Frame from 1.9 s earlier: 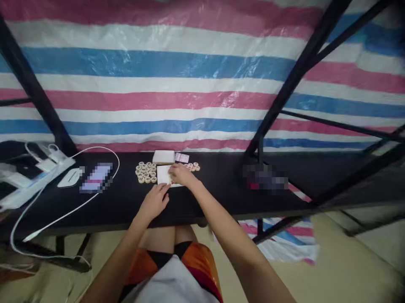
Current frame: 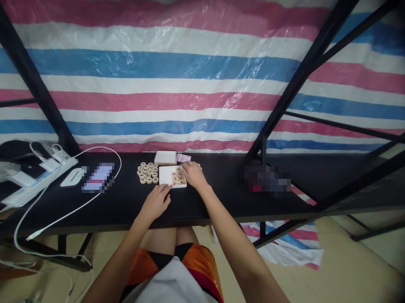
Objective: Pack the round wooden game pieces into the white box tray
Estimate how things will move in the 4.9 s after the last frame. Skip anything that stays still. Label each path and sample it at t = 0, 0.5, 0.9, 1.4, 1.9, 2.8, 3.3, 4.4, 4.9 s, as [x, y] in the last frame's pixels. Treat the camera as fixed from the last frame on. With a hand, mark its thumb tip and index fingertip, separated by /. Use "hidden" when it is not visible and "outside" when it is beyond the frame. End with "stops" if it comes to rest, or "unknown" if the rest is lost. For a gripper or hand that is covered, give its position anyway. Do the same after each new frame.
round wooden game piece: [200, 169] [200, 169] [200, 170] [201, 170] [173, 170] [175, 170] hidden hidden hidden
round wooden game piece: [196, 170] [196, 170] [196, 170] [196, 170] [196, 170] [196, 171] [181, 173] [173, 181] [176, 183]
right hand: [184, 169]/[181, 168] [202, 177]/[201, 169] [201, 176]/[199, 172] [202, 172]/[200, 171] [174, 170]/[173, 170] [197, 176]/[195, 170] [182, 174]/[181, 172] [174, 185]/[171, 187] [187, 175]/[182, 174]

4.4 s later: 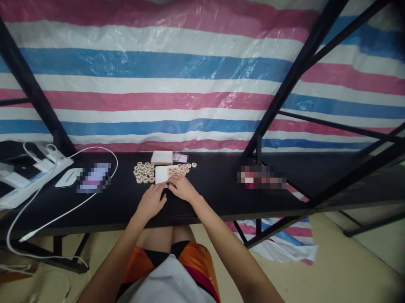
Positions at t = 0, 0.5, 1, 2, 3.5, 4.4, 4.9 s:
round wooden game piece: hidden hidden [184, 173] [165, 179] stops
round wooden game piece: [187, 170] [187, 170] [187, 170] [187, 170] [185, 172] [166, 176] [165, 176]
right hand: [170, 184]/[167, 186] [183, 175]/[178, 174] [186, 176]/[183, 174] [165, 179]/[163, 179] [188, 176]/[183, 173] [167, 176]/[164, 175] [166, 175]/[163, 176]

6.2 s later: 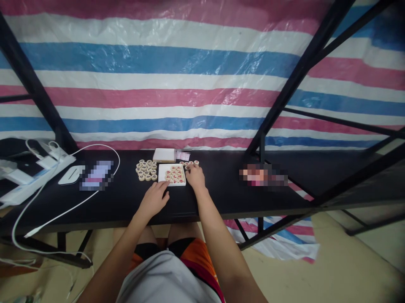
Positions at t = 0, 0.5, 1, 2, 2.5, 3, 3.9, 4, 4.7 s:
round wooden game piece: [187, 168] [167, 167] [167, 169] [170, 170] [170, 170] [170, 170] hidden hidden hidden
round wooden game piece: [187, 164] [187, 164] [187, 164] [187, 164] [188, 165] [188, 166] [168, 171] [166, 174] [163, 179]
right hand: [189, 171]/[187, 168] [168, 168]/[166, 166] [167, 168]/[167, 170] [171, 169]/[170, 169] [189, 168]/[182, 164] [189, 169]/[188, 166] [169, 173]/[166, 172] [167, 175]/[164, 175] [165, 179]/[161, 179]

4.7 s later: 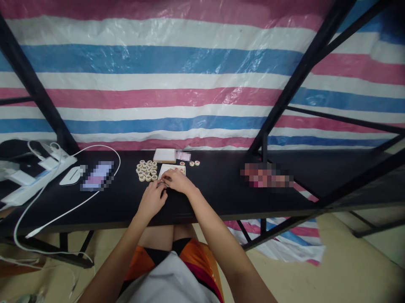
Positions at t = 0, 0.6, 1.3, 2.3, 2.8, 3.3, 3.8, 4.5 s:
right hand: [165, 180]/[161, 180] [166, 178]/[162, 180] [169, 179]/[164, 180] [174, 176]/[166, 177] [173, 176]/[168, 178] [171, 172]/[170, 175] [190, 167]/[186, 164] [192, 167]/[191, 165]

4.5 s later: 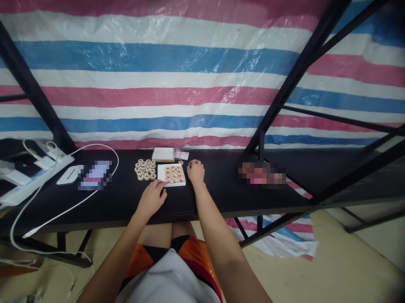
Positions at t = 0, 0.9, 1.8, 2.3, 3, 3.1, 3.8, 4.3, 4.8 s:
round wooden game piece: [190, 164] [161, 175] [161, 178] [161, 178] hidden hidden hidden hidden hidden
round wooden game piece: [195, 162] [195, 162] [195, 162] [194, 163] [162, 173] stops
right hand: [190, 166]/[190, 164] [161, 175]/[160, 174] [184, 169]/[175, 164] [192, 166]/[193, 163] [161, 175]/[160, 173] [161, 175]/[160, 174] [163, 175]/[160, 175] [186, 163]/[182, 158] [184, 167]/[180, 162]

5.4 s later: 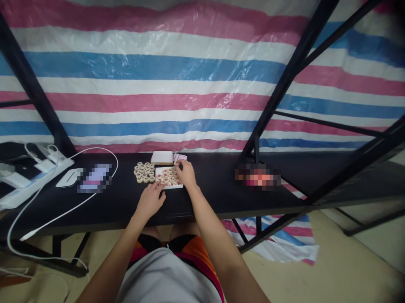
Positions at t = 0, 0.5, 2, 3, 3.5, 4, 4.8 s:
round wooden game piece: [177, 165] [162, 170] [159, 171] [158, 171] [158, 171] [158, 171] hidden
folded pink and white paper: [180, 157] [180, 157] [180, 157] [180, 158] [182, 164] [183, 163] [165, 176]
right hand: [178, 165]/[176, 163] [163, 173]/[162, 172] [158, 173]/[158, 174] [185, 165]/[182, 160] [180, 168]/[184, 167] [187, 165]/[184, 166] [169, 177]/[166, 176]

